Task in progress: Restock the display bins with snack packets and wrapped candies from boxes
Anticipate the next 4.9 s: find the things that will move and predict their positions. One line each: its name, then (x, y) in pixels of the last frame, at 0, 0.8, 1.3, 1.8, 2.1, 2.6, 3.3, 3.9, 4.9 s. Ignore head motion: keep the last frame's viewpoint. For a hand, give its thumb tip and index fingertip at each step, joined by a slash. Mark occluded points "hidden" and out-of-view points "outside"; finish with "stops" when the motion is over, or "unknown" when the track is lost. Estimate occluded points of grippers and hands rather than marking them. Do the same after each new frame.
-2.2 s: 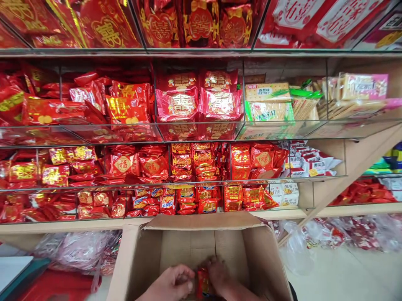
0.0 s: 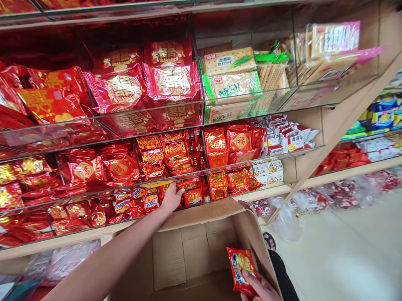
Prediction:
red snack packet with blue label: hidden hidden (241, 270) (182, 274) (178, 202) (192, 188) (196, 188) (184, 196) (169, 198)
left hand: (186, 187)/(185, 182) (184, 183)/(184, 184) (186, 194)/(185, 191) (181, 275)/(184, 269) (179, 208)/(181, 205) (189, 188)/(187, 184) (188, 179)/(189, 179) (176, 195)/(175, 198) unknown

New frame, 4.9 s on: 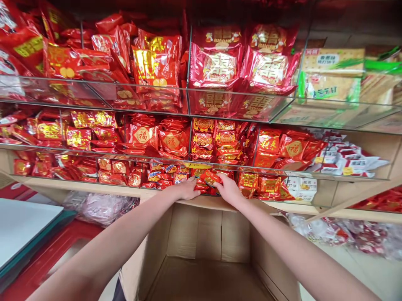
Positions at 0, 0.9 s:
right hand: (216, 183)/(214, 177) (204, 177)/(199, 171)

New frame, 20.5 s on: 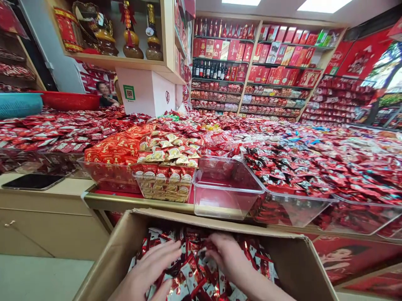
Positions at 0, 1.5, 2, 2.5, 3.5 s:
left hand: (179, 268)/(187, 238) (196, 297)/(206, 276) unknown
right hand: (208, 251)/(206, 247) (212, 165)/(218, 159) (206, 194)/(206, 187) unknown

